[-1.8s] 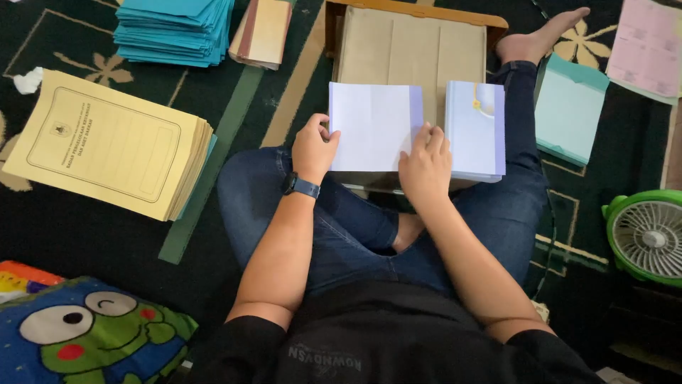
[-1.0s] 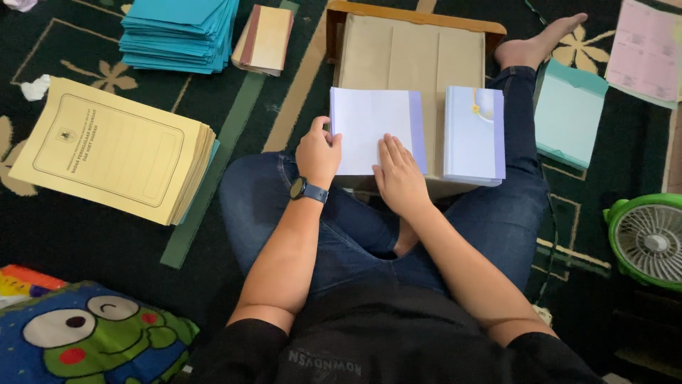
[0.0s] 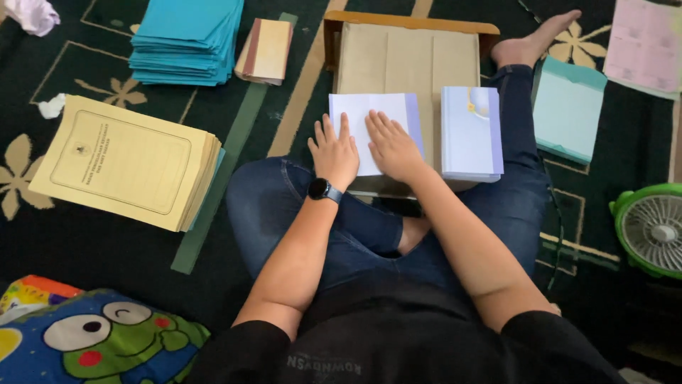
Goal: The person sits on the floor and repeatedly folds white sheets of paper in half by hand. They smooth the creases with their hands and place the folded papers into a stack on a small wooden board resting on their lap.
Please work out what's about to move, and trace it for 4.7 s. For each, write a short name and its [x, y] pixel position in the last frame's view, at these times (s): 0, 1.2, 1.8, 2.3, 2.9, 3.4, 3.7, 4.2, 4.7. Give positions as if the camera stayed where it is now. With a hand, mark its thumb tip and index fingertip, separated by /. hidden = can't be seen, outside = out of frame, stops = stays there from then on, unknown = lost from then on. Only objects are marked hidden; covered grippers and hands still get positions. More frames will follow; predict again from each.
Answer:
white sheet with purple edges: [471, 130] [471, 128] [459, 120] [390, 113] [378, 130] stops
left hand: [351, 138]/[343, 115] [499, 163]/[469, 132] [429, 130]/[425, 114] [344, 132]/[337, 123] [340, 141]/[330, 127] [338, 143]/[330, 128] [340, 143]/[330, 129] outside/[368, 364] [419, 315]/[410, 303]
right hand: [370, 144]/[367, 120] [492, 149]/[495, 150] [500, 148]/[506, 146] [437, 126]/[444, 105] [422, 139]/[427, 115] [420, 146]/[424, 120] [389, 148]/[390, 124] [376, 151]/[371, 129] [375, 152]/[371, 129]

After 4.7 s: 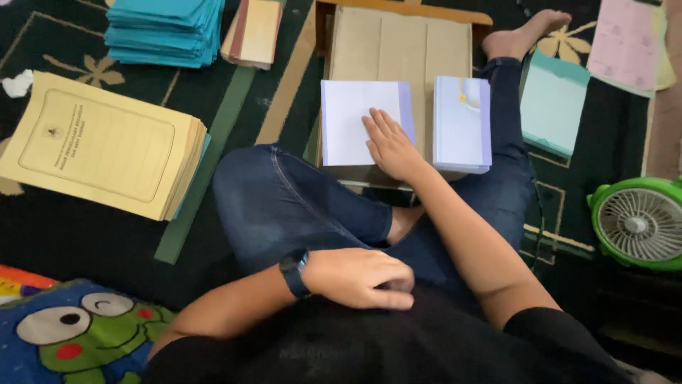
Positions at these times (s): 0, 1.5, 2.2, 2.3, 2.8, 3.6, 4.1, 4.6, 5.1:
white sheet with purple edges: [462, 122] [462, 122] [462, 122] [462, 122] [462, 122] [459, 114] [454, 114] [394, 100] [369, 116]
left hand: [415, 303]/[404, 292] [345, 137]/[341, 112] [349, 126]/[350, 103] [358, 117]/[365, 91] [365, 129]/[368, 106] [485, 144]/[460, 115] [432, 120]/[429, 118] [342, 133]/[343, 134] [332, 131]/[323, 116]
right hand: [368, 141]/[364, 118] [354, 112]/[356, 86] [384, 134]/[402, 112] [384, 134]/[401, 113] [387, 138]/[402, 115] [476, 123]/[480, 126] [487, 128]/[497, 125] [430, 125]/[445, 98] [410, 124]/[419, 102]

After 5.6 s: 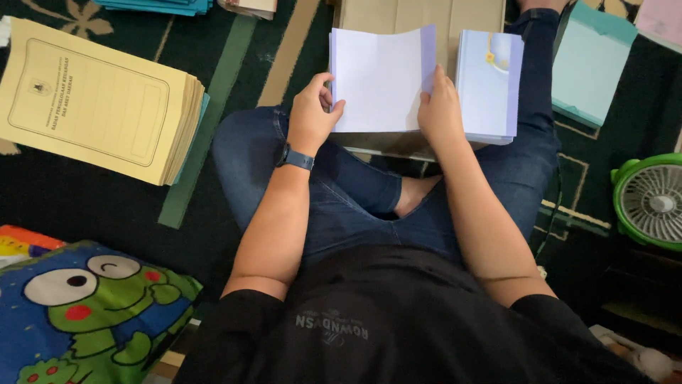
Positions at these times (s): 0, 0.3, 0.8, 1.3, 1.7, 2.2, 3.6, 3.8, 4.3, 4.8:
stack of opened white and purple sheets: [382, 83] [382, 83] [382, 83] [382, 83] [382, 83] [382, 83] [392, 64] [394, 60] [376, 76] [373, 76]
white sheet with purple edges: [382, 81] [382, 83] [381, 84] [379, 80] [379, 80] [379, 80] [396, 67] [396, 62] [376, 77] [373, 77]
left hand: [342, 102]/[335, 79] [344, 104]/[338, 84] [343, 105]/[337, 86] [355, 93]/[355, 76] [355, 89]/[353, 61] [354, 88]/[353, 60] [351, 78]/[344, 60] [349, 73]/[346, 58] [346, 81]/[327, 64] [346, 84]/[325, 63]
right hand: [428, 94]/[441, 65] [427, 98]/[442, 67] [388, 99]/[394, 69] [374, 108]/[377, 78] [372, 85]/[367, 54] [368, 69]/[370, 37] [442, 71]/[472, 30] [429, 83]/[449, 53] [419, 81]/[426, 67] [387, 92]/[396, 64]

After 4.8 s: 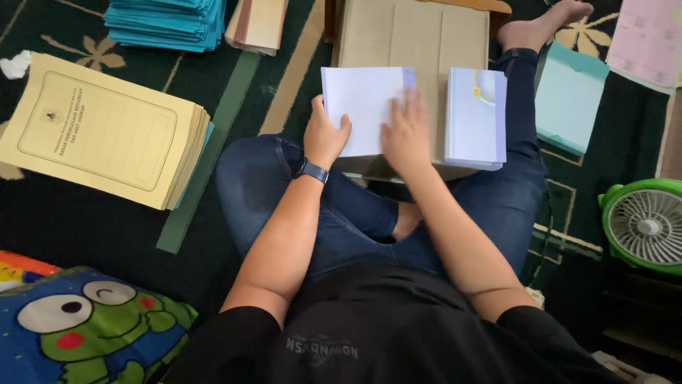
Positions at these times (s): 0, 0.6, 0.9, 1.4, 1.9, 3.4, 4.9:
white sheet with purple edges: [371, 111] [341, 107] [341, 107] [341, 107] [341, 107] [341, 107] hidden
white sheet with purple edges: [476, 115] [476, 115] [476, 115] [476, 115] [476, 115] [388, 94] [369, 113]
left hand: [346, 117]/[327, 99] [368, 103]/[355, 78] [343, 125]/[325, 107] [288, 115]/[263, 119] [492, 130]/[503, 126] [337, 120]/[333, 105] [330, 130]/[322, 116]
right hand: [384, 125]/[393, 101] [369, 133]/[362, 106] [369, 130]/[363, 102] [371, 133]/[367, 106] [503, 120]/[501, 104] [430, 117]/[437, 100] [410, 131]/[425, 107]

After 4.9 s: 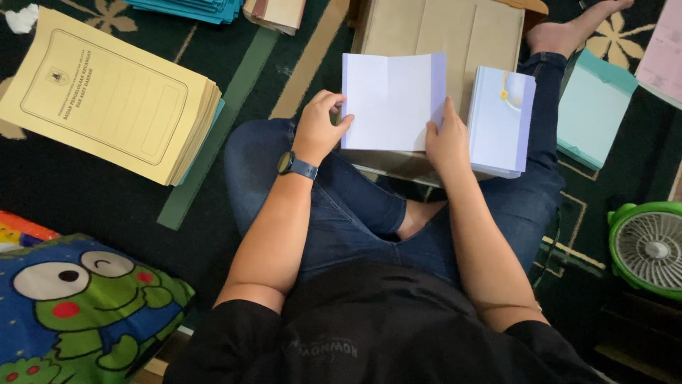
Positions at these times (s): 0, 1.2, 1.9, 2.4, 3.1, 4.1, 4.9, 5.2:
left hand: [351, 116]/[345, 100] [372, 116]/[370, 89] [370, 117]/[368, 88] [371, 116]/[369, 87] [372, 118]/[370, 89] [374, 119]/[372, 89] [380, 118]/[380, 94] [476, 138]/[483, 130]
right hand: [433, 124]/[451, 101] [384, 134]/[381, 106] [379, 96]/[381, 66] [398, 94]/[423, 70] [406, 121]/[429, 99] [408, 120]/[431, 98] [479, 130]/[490, 112] [520, 140]/[526, 142]

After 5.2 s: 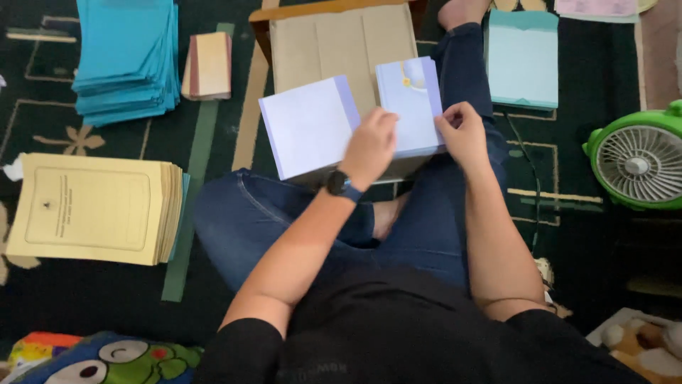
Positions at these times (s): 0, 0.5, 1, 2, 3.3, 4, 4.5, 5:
white sheet with purple edges: [410, 103] [411, 102] [348, 65] [311, 123] stops
left hand: [392, 128]/[395, 119] [430, 126]/[412, 112] [310, 127]/[310, 119] [275, 144]/[263, 135] [276, 146]/[267, 133] [272, 148]/[266, 133] [270, 149]/[266, 134] [269, 149]/[261, 132]
right hand: [439, 114]/[445, 114] [438, 115]/[444, 118] [412, 108]/[428, 88] [345, 125]/[353, 95] [314, 142]/[307, 120] [314, 146]/[318, 120] [320, 174]/[317, 132] [323, 172]/[313, 138]

